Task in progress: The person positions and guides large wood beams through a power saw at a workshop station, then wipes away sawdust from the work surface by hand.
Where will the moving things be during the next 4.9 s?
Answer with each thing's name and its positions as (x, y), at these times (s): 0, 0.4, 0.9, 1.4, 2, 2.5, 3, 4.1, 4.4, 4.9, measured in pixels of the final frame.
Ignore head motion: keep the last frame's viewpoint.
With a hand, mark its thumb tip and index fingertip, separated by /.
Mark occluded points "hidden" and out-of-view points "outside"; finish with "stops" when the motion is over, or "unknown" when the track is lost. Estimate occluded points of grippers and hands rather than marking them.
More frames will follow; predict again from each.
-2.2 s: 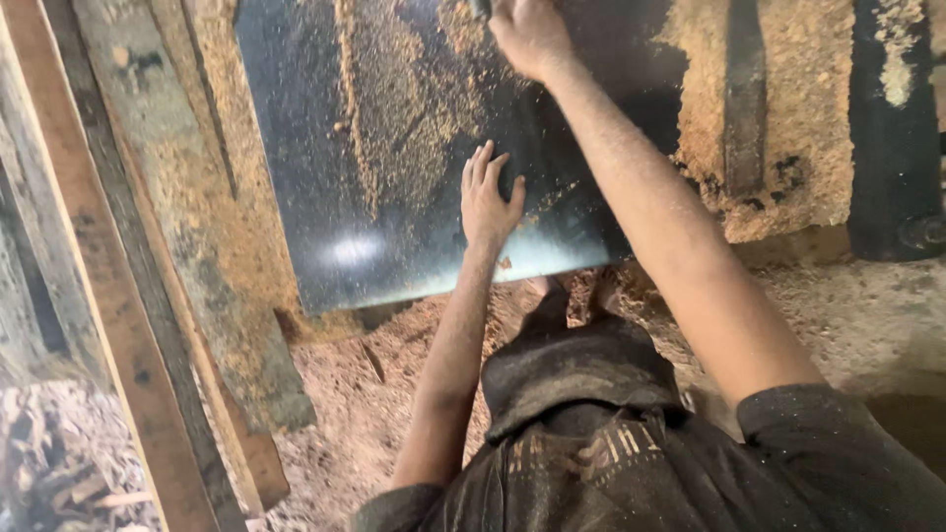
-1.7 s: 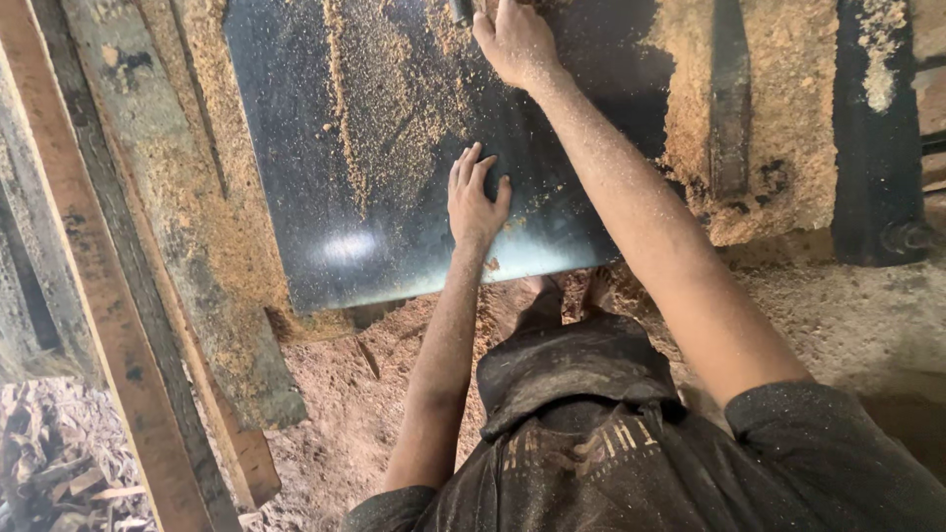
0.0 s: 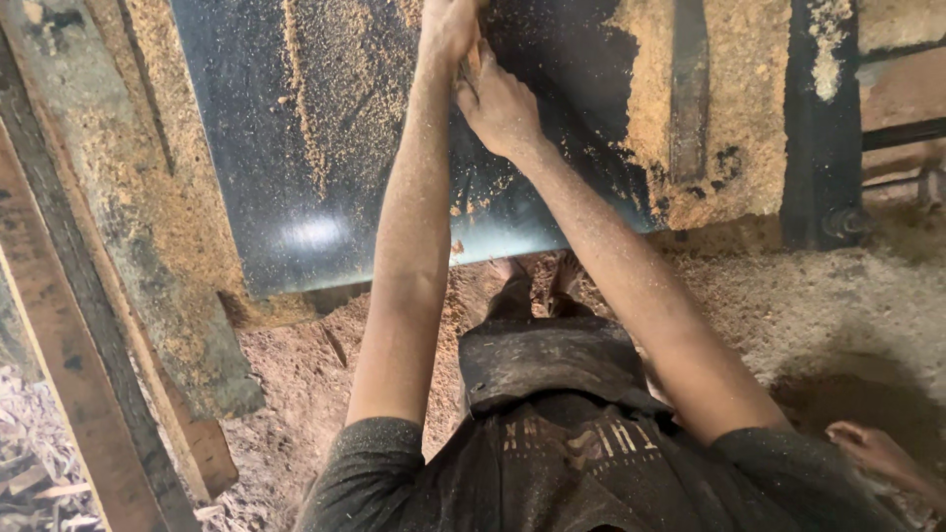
sawn orange-brown wooden plank: (475, 53) (483, 57) (478, 8) (483, 67) (476, 95) (486, 109) (496, 132) (505, 209) (509, 208) (514, 227)
thin bark-edged wood slab: (464, 53) (471, 59) (459, 8) (468, 71) (460, 101) (471, 113) (480, 136) (489, 209) (493, 208) (498, 227)
left hand: outside (493, 31)/(480, 22) (501, 24)/(456, 21) (498, 63)/(458, 58) (497, 110)/(458, 98) (515, 132)/(474, 121) (522, 156)/(479, 141) (521, 220)/(479, 191) (524, 230)/(474, 198) (531, 249)/(481, 219)
right hand: (464, 86)/(487, 42) (460, 104)/(456, 64) (474, 113)/(464, 61) (474, 152)/(470, 101) (468, 194)/(465, 152) (485, 226)/(473, 179) (494, 244)/(489, 189) (519, 281)/(525, 225) (543, 227)/(516, 239) (534, 223)/(493, 223)

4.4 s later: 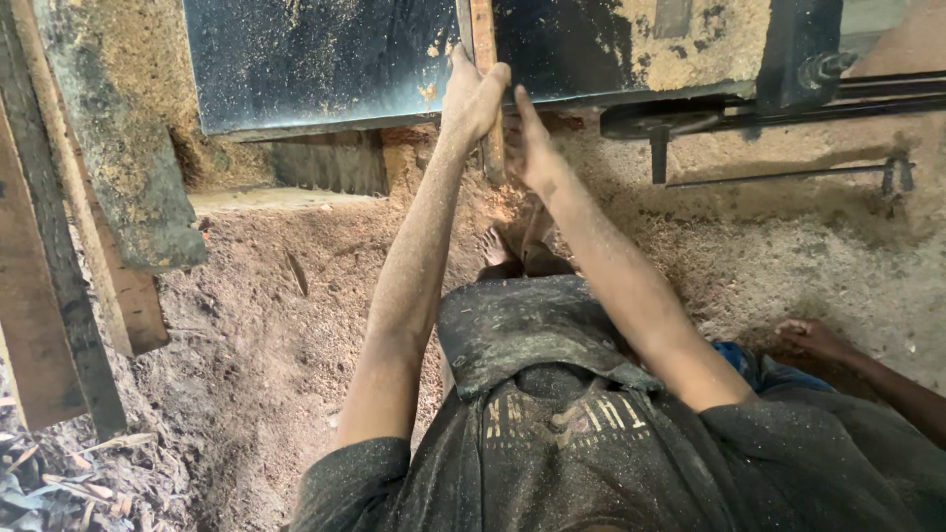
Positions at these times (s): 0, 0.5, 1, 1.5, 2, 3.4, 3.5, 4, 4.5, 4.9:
sawn orange-brown wooden plank: (488, 66) (491, 90) (494, 123) (495, 142) (495, 168) (500, 232) (501, 238) (506, 267) (512, 275) (512, 285)
thin bark-edged wood slab: (471, 64) (475, 88) (480, 121) (481, 143) (481, 168) (487, 233) (488, 238) (494, 267) (499, 275) (499, 285)
left hand: (500, 73)/(453, 44) (505, 90)/(457, 65) (507, 77)/(465, 75) (488, 103)/(485, 92) (491, 136)/(467, 105) (497, 219)/(476, 178) (498, 225)/(477, 183) (501, 262)/(477, 215) (509, 267)/(482, 222) (508, 264)/(485, 219)
right hand: (520, 89)/(492, 117) (511, 90)/(471, 97) (513, 112)/(478, 118) (512, 138)/(480, 136) (515, 166)/(479, 159) (519, 235)/(484, 222) (519, 240)/(483, 227) (523, 265)/(488, 251) (528, 280)/(492, 265) (530, 289)/(494, 273)

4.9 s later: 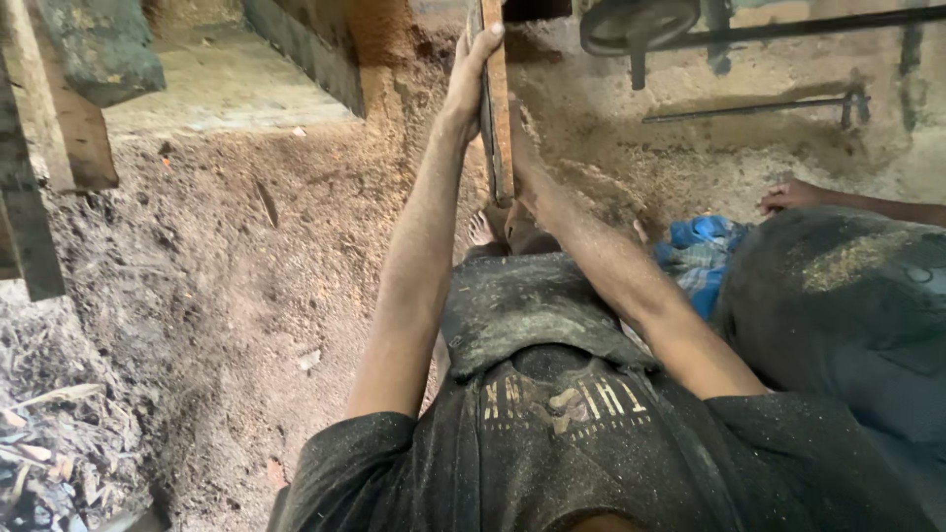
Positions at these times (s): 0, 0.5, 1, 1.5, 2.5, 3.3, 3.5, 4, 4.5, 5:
sawn orange-brown wooden plank: (498, 98) (500, 115) (501, 131) (500, 141) (512, 174) (522, 220) (515, 231) (516, 253) (522, 266) (525, 264)
thin bark-edged wood slab: (485, 98) (485, 114) (486, 130) (485, 140) (498, 173) (506, 218) (499, 229) (501, 252) (508, 266) (510, 263)
left hand: (496, 38)/(470, 26) (495, 58)/(473, 36) (500, 78)/(479, 54) (499, 92)/(478, 65) (515, 131)/(508, 108) (524, 188)/(523, 169) (516, 206)/(517, 196) (517, 235)/(514, 220) (524, 246)/(512, 210) (525, 240)/(508, 201)
right hand: (517, 95)/(478, 99) (520, 112)/(481, 116) (522, 130)/(482, 135) (523, 143)/(483, 149) (529, 178)/(494, 194) (539, 221)/(497, 234) (534, 241)/(492, 252) (535, 263)/(494, 268) (543, 274)/(499, 269) (545, 272)/(507, 256)

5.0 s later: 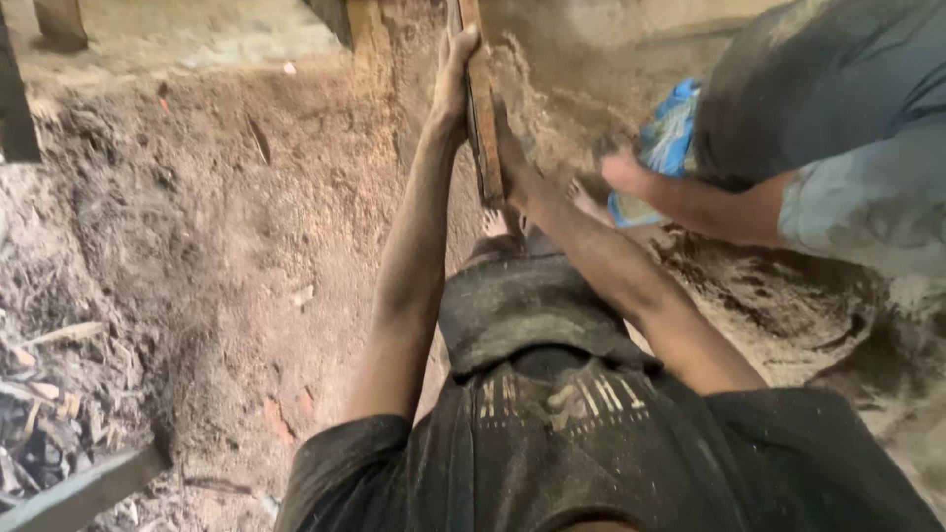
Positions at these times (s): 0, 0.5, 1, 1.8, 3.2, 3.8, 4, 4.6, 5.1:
sawn orange-brown wooden plank: (483, 103) (485, 97) (487, 132) (490, 133) (480, 64) (483, 70) (482, 75) (472, 90) (470, 94)
thin bark-edged wood slab: (469, 103) (470, 97) (473, 132) (475, 133) (465, 66) (469, 73) (467, 77) (458, 90) (456, 94)
left hand: (470, 44)/(462, 31) (474, 48)/(483, 44) (480, 79)/(463, 56) (481, 82)/(455, 59) (498, 72)/(456, 43) (491, 68)/(449, 41) (488, 69)/(451, 40) (465, 60)/(454, 66) (460, 62)/(456, 66)
right hand: (503, 109)/(472, 116) (501, 111)/(472, 117) (506, 134)/(479, 135) (508, 137)/(479, 149) (576, 142)/(546, 171) (592, 133)/(560, 164) (545, 144)/(507, 173) (495, 132)/(464, 152) (495, 135)/(466, 159)

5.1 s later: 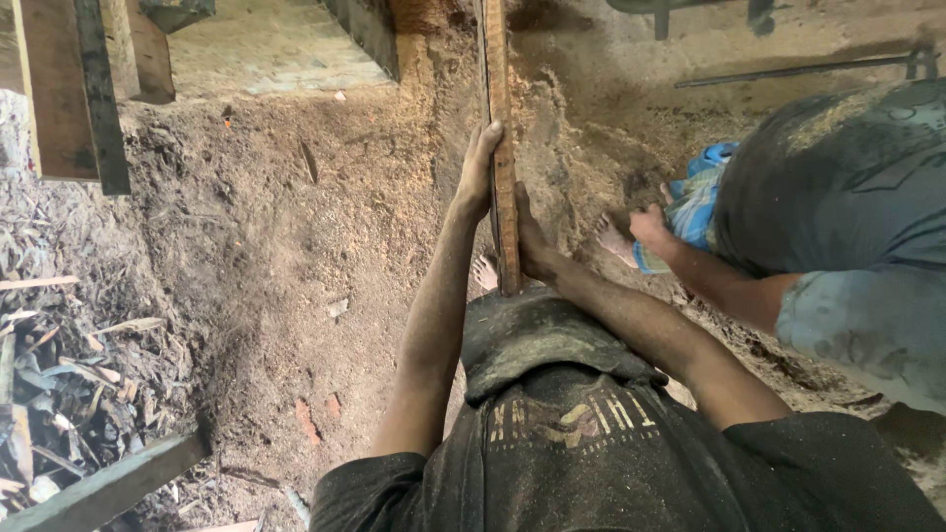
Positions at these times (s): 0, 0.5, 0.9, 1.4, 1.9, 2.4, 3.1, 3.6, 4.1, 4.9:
sawn orange-brown wooden plank: (504, 148) (506, 157) (513, 173) (527, 187) (537, 201) (545, 212) (550, 238) (551, 259) (554, 279) (561, 318)
thin bark-edged wood slab: (491, 148) (491, 157) (499, 173) (513, 185) (523, 200) (532, 212) (537, 238) (538, 259) (540, 277) (547, 318)
left hand: (495, 127)/(492, 121) (496, 130)/(500, 120) (504, 131)/(490, 113) (516, 142)/(521, 134) (528, 159)/(530, 149) (537, 175)/(526, 152) (544, 206)/(527, 174) (544, 232)/(525, 193) (544, 248)/(526, 209) (553, 290)/(533, 244)
right hand: (525, 188)/(497, 200) (525, 186)/(490, 197) (529, 187)/(496, 191) (544, 198)/(511, 197) (556, 215)/(523, 212) (558, 229)/(527, 224) (561, 257)/(533, 247) (562, 278)/(537, 262) (562, 297)/(540, 276) (563, 335)/(542, 307)

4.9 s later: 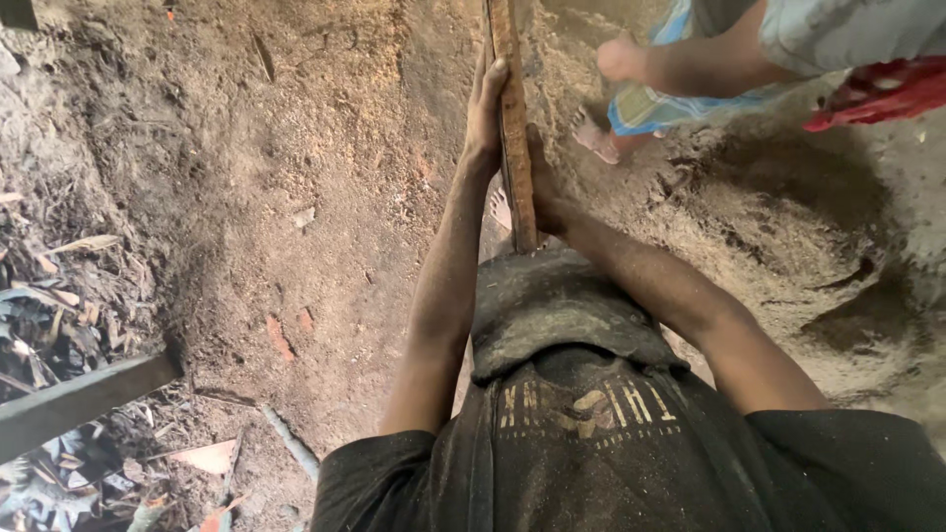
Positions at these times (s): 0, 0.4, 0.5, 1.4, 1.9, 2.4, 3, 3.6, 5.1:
sawn orange-brown wooden plank: (516, 126) (518, 134) (521, 141) (530, 189) (546, 249) (615, 244) (593, 184) outside outside
thin bark-edged wood slab: (501, 126) (504, 136) (507, 143) (514, 195) (530, 259) (579, 257) (562, 202) outside outside
left hand: (501, 68)/(483, 39) (505, 78)/(487, 47) (508, 82)/(488, 50) (512, 131)/(491, 94) (543, 229)/(506, 188) (583, 272)/(582, 231) (568, 220)/(553, 178) outside outside
right hand: (516, 135)/(499, 132) (516, 148)/(501, 141) (517, 151)/(502, 142) (514, 194)/(508, 174) (530, 298)/(522, 256) (631, 343)/(608, 305) (596, 295)/(602, 232) outside/(406, 17) (476, 1)/(483, 4)

